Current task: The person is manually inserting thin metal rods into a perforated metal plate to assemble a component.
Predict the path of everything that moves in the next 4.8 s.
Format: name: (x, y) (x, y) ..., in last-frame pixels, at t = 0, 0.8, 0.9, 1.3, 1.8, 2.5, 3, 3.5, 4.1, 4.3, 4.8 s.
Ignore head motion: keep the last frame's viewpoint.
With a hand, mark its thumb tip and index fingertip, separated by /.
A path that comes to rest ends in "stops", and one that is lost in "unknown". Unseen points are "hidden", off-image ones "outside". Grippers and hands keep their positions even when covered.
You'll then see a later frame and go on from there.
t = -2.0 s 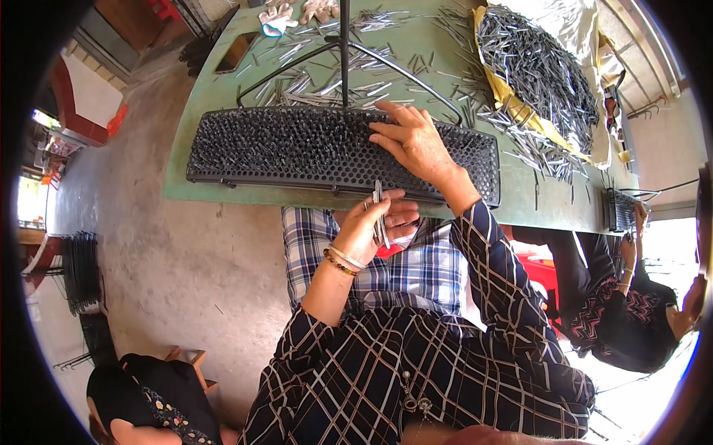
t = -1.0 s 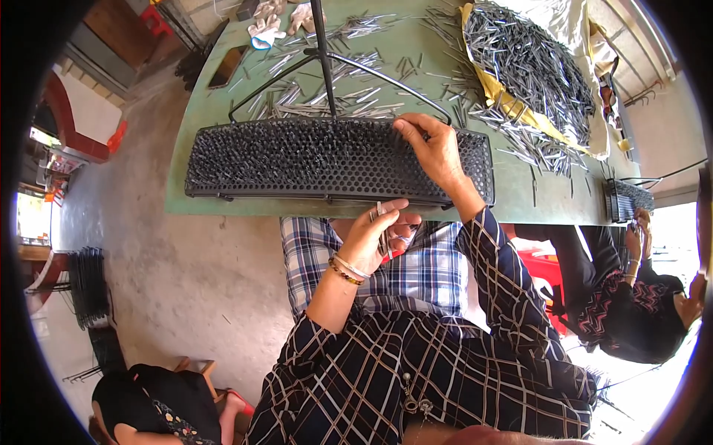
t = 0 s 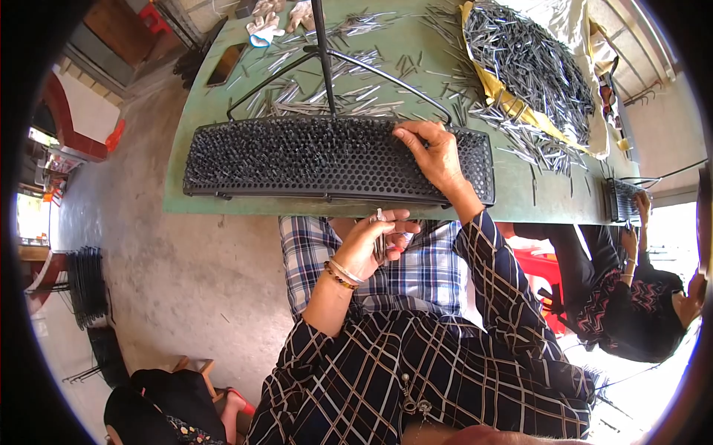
small bunch of thin metal rods: (380, 235) (380, 233) (381, 235) (393, 237) (390, 236) (386, 230) (380, 232) (375, 240) (386, 236) (389, 234) (398, 231)
left hand: (392, 223)/(407, 214) (395, 219)/(411, 215) (395, 218)/(410, 211) (391, 234)/(400, 213) (395, 231)/(396, 208) (386, 221)/(392, 201) (373, 220)/(380, 205) (364, 219)/(372, 210) (381, 236)/(394, 234) (384, 238)/(400, 239) (396, 236)/(401, 234)
right hand: (402, 134)/(402, 128) (386, 201)/(384, 199) (395, 182)/(391, 182) (398, 129)/(398, 119) (387, 142)/(383, 130) (389, 142)/(385, 129) (390, 144)/(388, 133) (388, 243)/(378, 228) (402, 269)/(396, 255) (405, 261)/(402, 250) (408, 222)/(405, 218)

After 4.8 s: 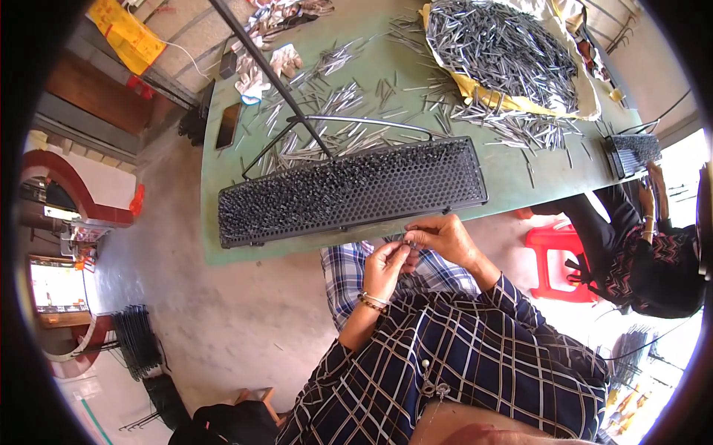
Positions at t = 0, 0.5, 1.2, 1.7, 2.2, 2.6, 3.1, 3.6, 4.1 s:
small bunch of thin metal rods: (405, 244) (397, 224) (405, 225) (401, 219) hidden hidden hidden hidden hidden
left hand: (405, 248)/(410, 245) (399, 230)/(404, 229) (407, 235)/(413, 234) (404, 227)/(410, 226) (407, 217)/(412, 211) (410, 229)/(414, 224) (426, 175)/(427, 165) (479, 89)/(476, 80) (485, 84)/(481, 77)
right hand: (411, 235)/(409, 231) (403, 162)/(402, 156) (398, 168)/(395, 161) (401, 187)/(396, 174) (411, 152)/(409, 143) (405, 175)/(400, 165) (498, 114)/(500, 104) (512, 95)/(501, 67) (514, 98)/(487, 75)

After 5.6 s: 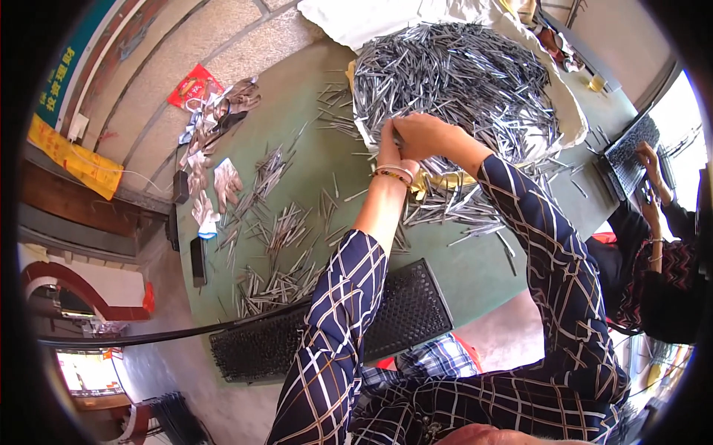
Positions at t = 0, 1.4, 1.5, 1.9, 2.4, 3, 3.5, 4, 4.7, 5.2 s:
large bunch of thin metal rods: (398, 138) (396, 179) (399, 191) (388, 257) (382, 359) (366, 368) (362, 367) (360, 370) (364, 368) (366, 367)
left hand: (393, 114)/(409, 116) (396, 152)/(401, 160) (405, 161)/(410, 170) (402, 235)/(401, 225) (392, 353)/(403, 340) (370, 362)/(380, 352) (366, 361)/(375, 353) (364, 364)/(373, 355) (371, 361)/(379, 353) (373, 363)/(381, 352)
right hand: (410, 153)/(406, 140) (425, 159)/(409, 160) (426, 155)/(415, 149) (368, 252)/(361, 240) (398, 278)/(398, 249) (361, 313)/(361, 302) (350, 315)/(347, 310) (348, 330)/(340, 325) (351, 312)/(353, 303) (346, 316)/(345, 309)

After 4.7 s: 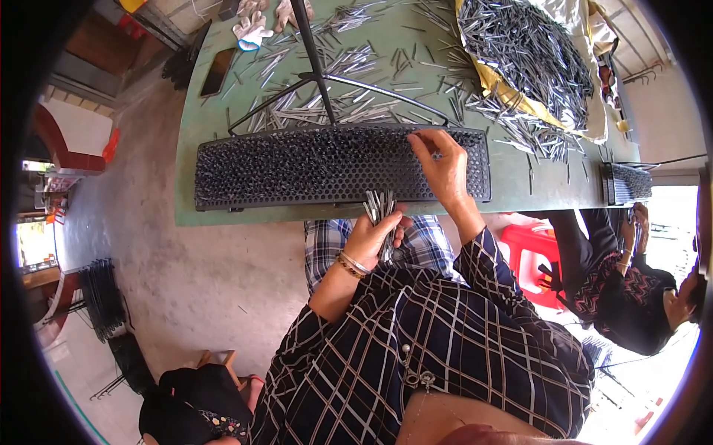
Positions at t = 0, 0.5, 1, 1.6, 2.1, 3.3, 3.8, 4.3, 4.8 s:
right hand: (413, 141)/(417, 135) (404, 145)/(408, 137) (403, 149)/(405, 138) (409, 148)/(413, 133) (407, 152)/(409, 141) (404, 157)/(399, 147) (394, 168)/(393, 168) (391, 144)/(390, 136) (391, 152)/(386, 150)

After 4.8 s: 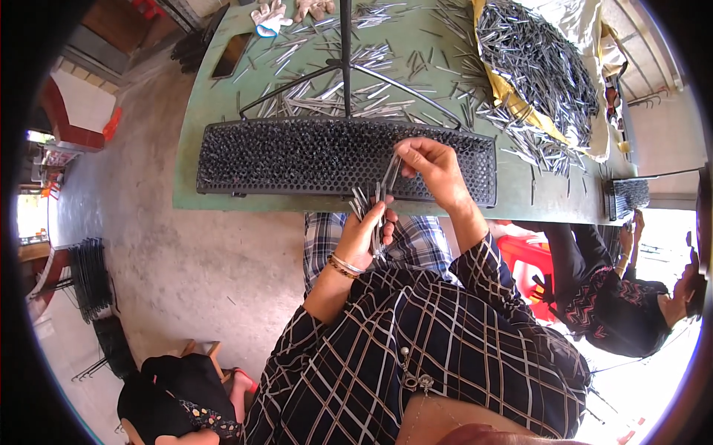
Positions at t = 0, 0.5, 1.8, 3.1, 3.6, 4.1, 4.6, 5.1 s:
right hand: (403, 150)/(397, 148) (404, 155)/(399, 150) (396, 158)/(395, 147) (373, 159)/(372, 148) (383, 179)/(385, 172) (393, 145)/(393, 139) (382, 157)/(382, 145) (382, 157)/(381, 146)

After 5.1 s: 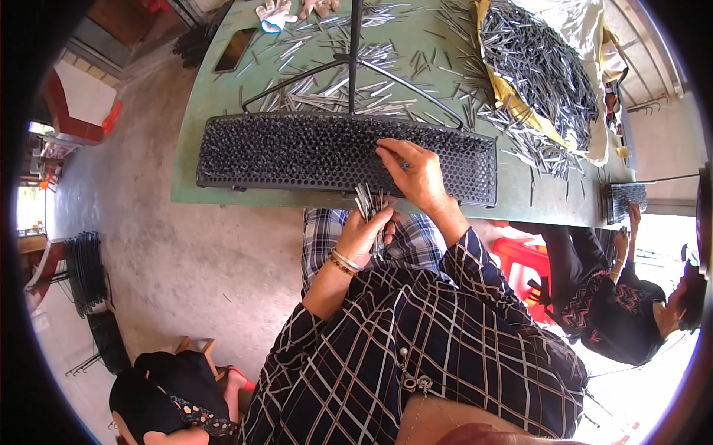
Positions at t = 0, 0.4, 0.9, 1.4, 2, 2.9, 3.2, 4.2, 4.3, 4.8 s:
right hand: (384, 154)/(384, 143) (387, 154)/(387, 144) (390, 156)/(391, 144) (399, 183)/(397, 183) (401, 150)/(401, 140) (405, 180)/(402, 179) (417, 143)/(417, 134) (392, 176)/(387, 175) (392, 164)/(387, 162) (372, 150)/(373, 140)

